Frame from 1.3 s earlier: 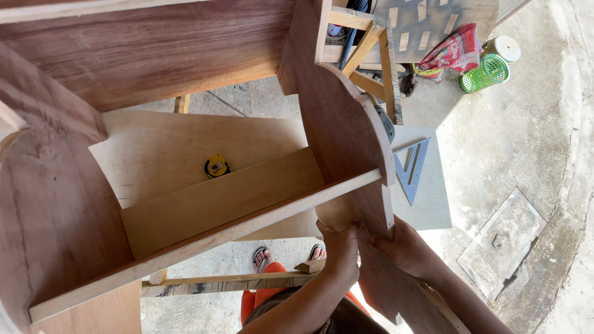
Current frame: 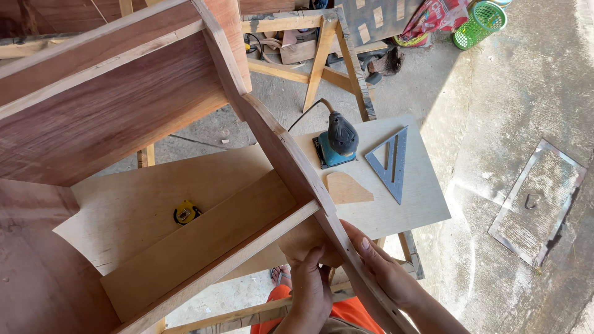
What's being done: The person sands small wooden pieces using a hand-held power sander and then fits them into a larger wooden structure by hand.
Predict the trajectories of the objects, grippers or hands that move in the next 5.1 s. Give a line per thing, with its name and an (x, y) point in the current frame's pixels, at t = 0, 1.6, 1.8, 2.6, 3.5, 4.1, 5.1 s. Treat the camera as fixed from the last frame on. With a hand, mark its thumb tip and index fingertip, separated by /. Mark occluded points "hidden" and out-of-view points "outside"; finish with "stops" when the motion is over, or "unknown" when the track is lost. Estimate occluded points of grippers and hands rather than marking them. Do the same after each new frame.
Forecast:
small plywood block: (307, 244) (318, 292) (324, 294) (441, 200) (316, 138) stops
teal power sander: (338, 142) (338, 142) (338, 142) (343, 158) (318, 92) (308, 110) (307, 114)
left hand: (324, 248)/(309, 235) (320, 286)/(319, 269) (337, 302)/(314, 291) (457, 198)/(416, 200) (312, 142)/(302, 148) (314, 145)/(312, 149) (317, 147)/(313, 147)

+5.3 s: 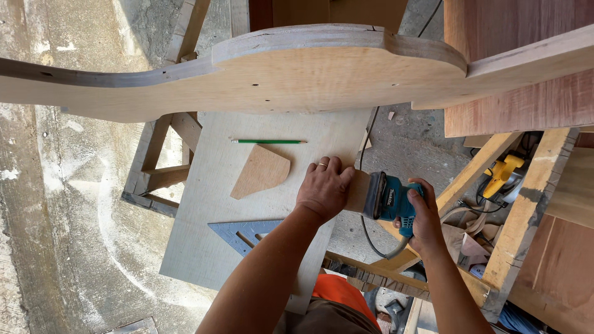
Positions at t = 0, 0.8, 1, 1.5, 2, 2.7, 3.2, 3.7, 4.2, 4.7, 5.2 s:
teal power sander: (392, 199) (391, 197) (392, 197) (389, 217) (392, 202) (395, 193) (389, 203) (392, 199) stops
right hand: (411, 188)/(411, 179) (410, 186)/(409, 177) (412, 186)/(413, 176) (405, 204)/(406, 194) (413, 192)/(413, 180) (414, 184)/(416, 172) (407, 191)/(409, 181) (411, 188)/(413, 177) (406, 188)/(408, 178) stops

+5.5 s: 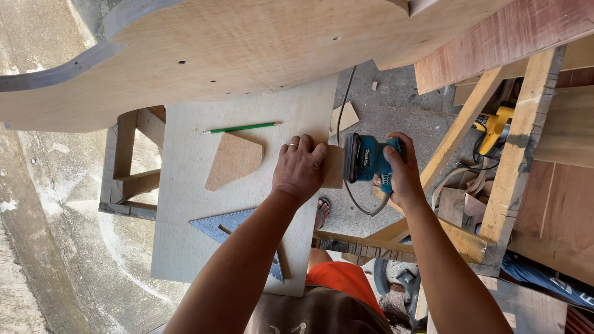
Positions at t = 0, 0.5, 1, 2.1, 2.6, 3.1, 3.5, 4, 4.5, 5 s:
small plywood block: (331, 167) (331, 167) (330, 167) (331, 167) (331, 167) (325, 170) (319, 187) (274, 219) (233, 247) (208, 221)
teal power sander: (369, 160) (367, 171) (369, 158) (369, 165) (367, 159) (410, 177) (423, 191) (388, 184) (309, 167) (274, 165)
left hand: (321, 159)/(321, 154) (319, 160)/(322, 156) (318, 160)/(321, 156) (318, 160)/(322, 155) (320, 159)/(322, 154) (334, 199)/(319, 142) (340, 197)/(324, 169) (338, 238)/(364, 255) (220, 239)/(251, 251) (225, 259)/(195, 193)
right hand: (387, 146)/(389, 136) (385, 156)/(386, 146) (388, 145)/(390, 133) (388, 151)/(389, 140) (383, 146)/(385, 139) (426, 166)/(435, 158) (437, 179)/(466, 162) (391, 178)/(428, 141) (313, 161)/(341, 120) (280, 156)/(316, 126)

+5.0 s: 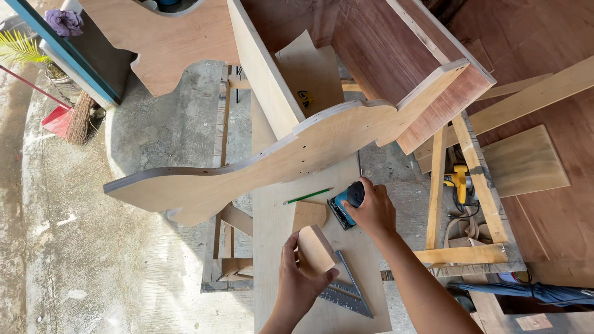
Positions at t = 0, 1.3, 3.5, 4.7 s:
small plywood block: (316, 251) (295, 289) (278, 168) (281, 157)
teal power sander: (346, 205) (363, 201) stops
left hand: (337, 274)/(300, 236) (293, 293)/(279, 262) (275, 159)/(287, 161) (280, 153)/(288, 153)
right hand: (343, 203)/(360, 180) (323, 302)/(323, 261) (192, 301)/(204, 297) (200, 153)/(228, 170)

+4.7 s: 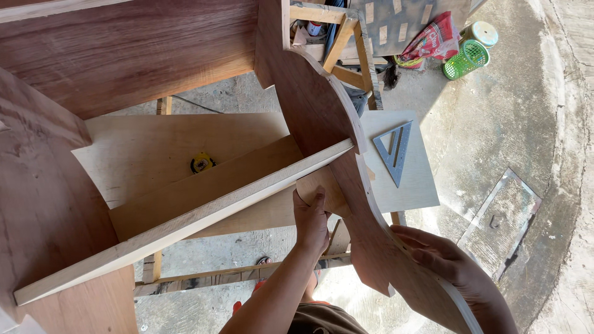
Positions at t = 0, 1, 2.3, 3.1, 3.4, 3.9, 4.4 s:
small plywood block: (321, 189) (322, 194) (320, 196) (313, 198) (318, 196) (321, 193) (315, 202)
left hand: (321, 189)/(311, 183) (321, 198)/(318, 186) (317, 197)/(309, 181) (315, 196)/(306, 181) (319, 194)/(308, 180) (307, 194)/(305, 180) (304, 204)/(311, 197)
right hand: (412, 255)/(390, 232) (388, 221)/(379, 208) (361, 214)/(356, 210) (365, 214)/(360, 202) (362, 217)/(357, 204) (357, 182)/(347, 184) (361, 206)/(356, 190)

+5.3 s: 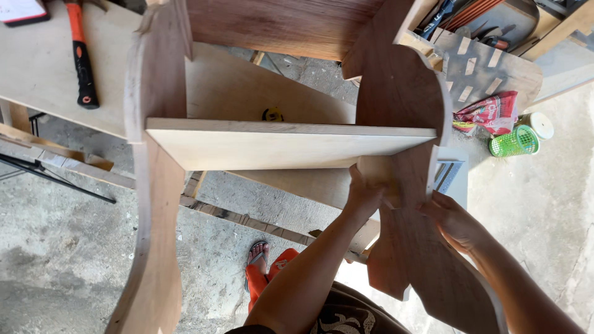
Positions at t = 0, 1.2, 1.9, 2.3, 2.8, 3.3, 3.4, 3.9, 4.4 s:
left hand: (385, 188)/(367, 167) (384, 175)/(359, 162) (381, 170)/(359, 161) (372, 158)/(361, 160) (376, 163)/(366, 159) (373, 172)/(365, 164) (372, 175)/(366, 168) (381, 185)/(359, 160) (383, 183)/(360, 158)
right hand: (414, 205)/(405, 190) (422, 216)/(402, 198) (423, 217)/(402, 199) (444, 205)/(401, 197) (429, 201)/(401, 199) (440, 185)/(422, 166) (441, 182)/(427, 166) (445, 185)/(430, 177) (428, 188)/(408, 182)

